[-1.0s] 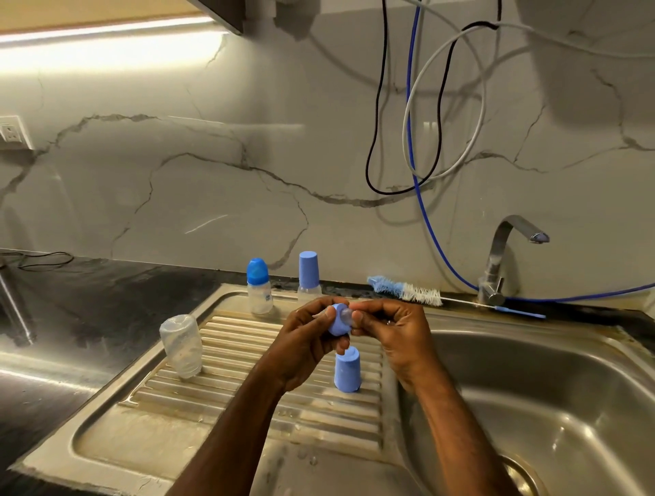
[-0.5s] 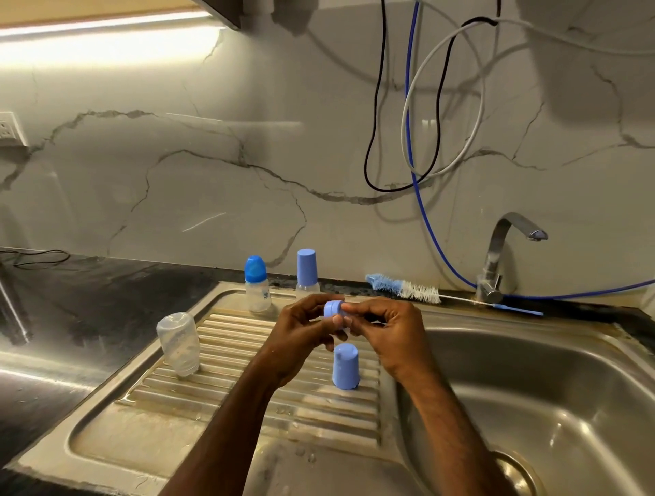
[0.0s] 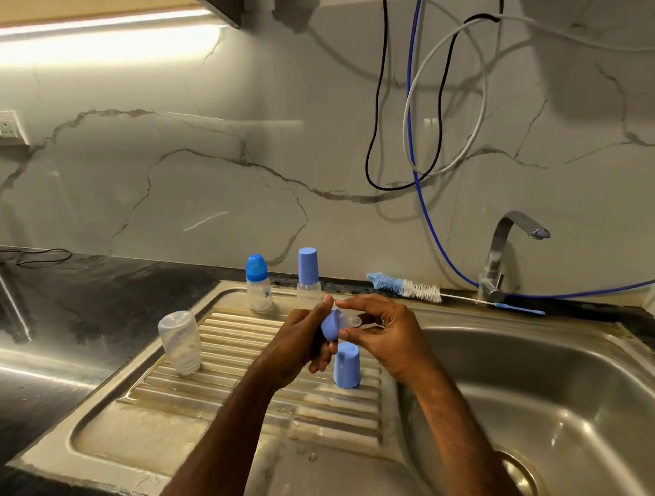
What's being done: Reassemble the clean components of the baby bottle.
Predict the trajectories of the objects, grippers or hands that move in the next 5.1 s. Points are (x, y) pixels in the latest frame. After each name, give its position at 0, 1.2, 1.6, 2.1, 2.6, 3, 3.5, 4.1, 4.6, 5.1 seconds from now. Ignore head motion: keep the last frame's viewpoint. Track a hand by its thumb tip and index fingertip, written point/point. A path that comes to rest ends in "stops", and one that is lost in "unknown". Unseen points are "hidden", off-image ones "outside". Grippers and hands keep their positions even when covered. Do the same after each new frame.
blue bottle collar with clear nipple: (336, 323) (289, 344) (284, 351) (349, 300) (341, 309) (366, 314) (357, 292) (361, 295) (349, 289) (333, 284)
clear baby bottle body: (180, 342) (180, 342) (184, 335) (287, 296) (300, 311) (326, 323) (321, 319) (331, 327) (319, 321) (306, 314)
left hand: (331, 298)/(343, 329) (252, 301)/(232, 311) (208, 326)/(173, 306) (272, 294)/(278, 292) (291, 307)/(296, 299) (329, 346)/(311, 314) (325, 323)/(316, 317) (329, 316)/(339, 317) (304, 304)/(325, 316) (311, 321)/(306, 298)
right hand: (340, 332)/(339, 303) (292, 341)/(297, 332) (289, 348)/(288, 330) (340, 307)/(347, 286) (337, 322)/(340, 294) (368, 276)/(364, 312) (344, 294)/(352, 280) (356, 282)/(352, 275) (355, 293)/(340, 277) (336, 311)/(351, 285)

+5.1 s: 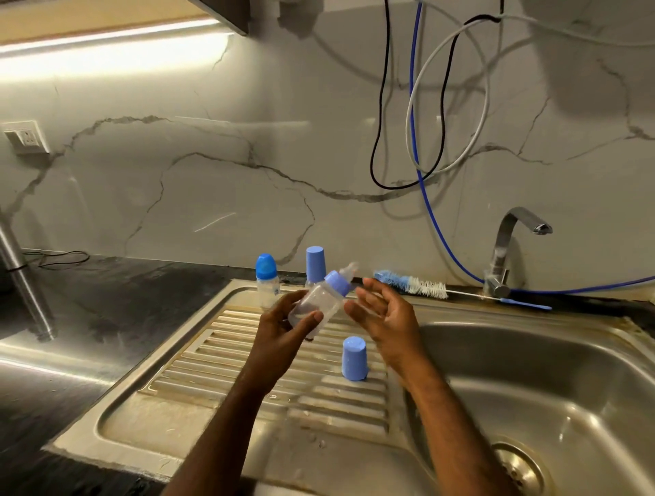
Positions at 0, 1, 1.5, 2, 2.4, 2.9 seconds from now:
clear baby bottle body: (314, 309) (318, 327) (325, 326) (344, 319) (364, 299) (364, 303)
tall blue bottle cap: (354, 358) (362, 308) (367, 302) (380, 287) (366, 263) (365, 269)
left hand: (319, 316)/(314, 294) (325, 341)/(322, 306) (335, 334)/(327, 304) (353, 332)/(343, 300) (328, 313)/(326, 312) (328, 310)/(325, 311)
right hand: (343, 306)/(358, 282) (362, 308)/(374, 295) (364, 296)/(379, 294) (358, 310)/(398, 274) (357, 284)/(373, 259) (357, 292)/(375, 265)

